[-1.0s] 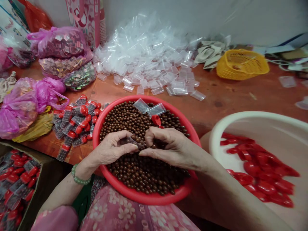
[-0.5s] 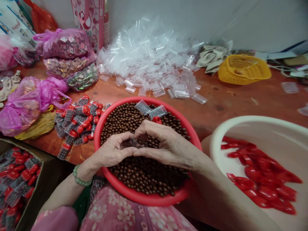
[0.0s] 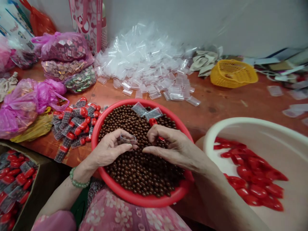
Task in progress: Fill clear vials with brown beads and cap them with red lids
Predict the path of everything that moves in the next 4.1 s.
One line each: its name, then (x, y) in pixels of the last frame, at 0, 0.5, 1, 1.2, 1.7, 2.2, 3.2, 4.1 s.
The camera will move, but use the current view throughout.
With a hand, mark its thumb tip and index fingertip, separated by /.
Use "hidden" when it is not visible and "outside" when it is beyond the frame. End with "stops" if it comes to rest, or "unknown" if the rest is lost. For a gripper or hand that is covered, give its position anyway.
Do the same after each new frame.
clear vial with brown beads: (128, 139) (127, 140) (122, 136) (119, 141) (123, 138) (120, 138) (129, 145) (125, 144)
red lid: (153, 122) (153, 123) (138, 135) (130, 141) (140, 145) (132, 144) (127, 139) (124, 137)
left hand: (134, 147)/(133, 142) (133, 144)/(134, 139) (136, 144)/(130, 131) (135, 143)/(129, 139) (137, 144)/(133, 138) (135, 143)/(129, 137) (137, 152)/(136, 152) (136, 150)/(139, 150)
right hand: (143, 146)/(154, 146) (151, 127)/(154, 124) (142, 139)/(136, 132) (133, 146)/(128, 140) (148, 145)/(155, 136) (134, 147)/(126, 131) (133, 141)/(127, 137) (125, 152)/(125, 131)

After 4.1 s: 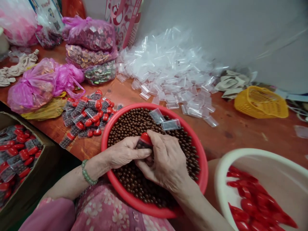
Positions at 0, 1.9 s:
clear vial with brown beads: (143, 145) (153, 156)
red lid: (146, 138) (153, 145)
left hand: (159, 155)/(156, 154) (150, 136)/(150, 148)

